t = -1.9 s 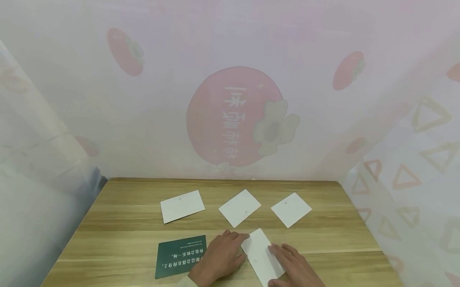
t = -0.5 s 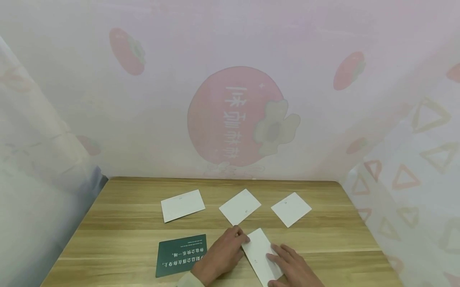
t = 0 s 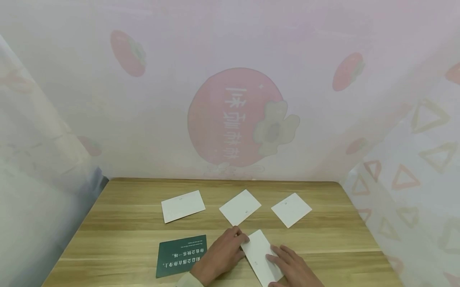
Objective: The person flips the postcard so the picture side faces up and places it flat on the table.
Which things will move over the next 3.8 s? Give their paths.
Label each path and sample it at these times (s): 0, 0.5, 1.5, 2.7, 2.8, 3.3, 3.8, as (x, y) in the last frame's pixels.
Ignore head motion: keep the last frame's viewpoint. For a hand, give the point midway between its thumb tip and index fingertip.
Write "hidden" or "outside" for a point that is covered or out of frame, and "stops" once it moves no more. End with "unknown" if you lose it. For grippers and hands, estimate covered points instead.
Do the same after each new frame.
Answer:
right hand: (258, 267) (259, 268) (255, 267) (259, 268) (260, 267) (262, 265) (265, 260)

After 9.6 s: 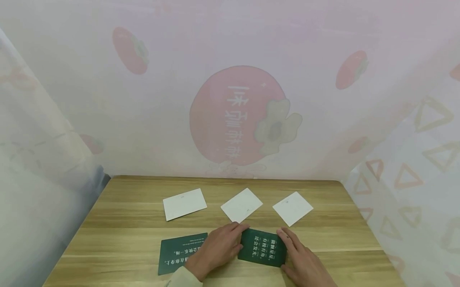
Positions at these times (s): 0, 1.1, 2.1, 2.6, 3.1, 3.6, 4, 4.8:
left hand: (238, 234) (237, 237) (239, 244) (238, 245) (238, 246) (239, 247) stops
right hand: (270, 247) (271, 248) (270, 250) (269, 253) (269, 253) (268, 255) (268, 258) (270, 263)

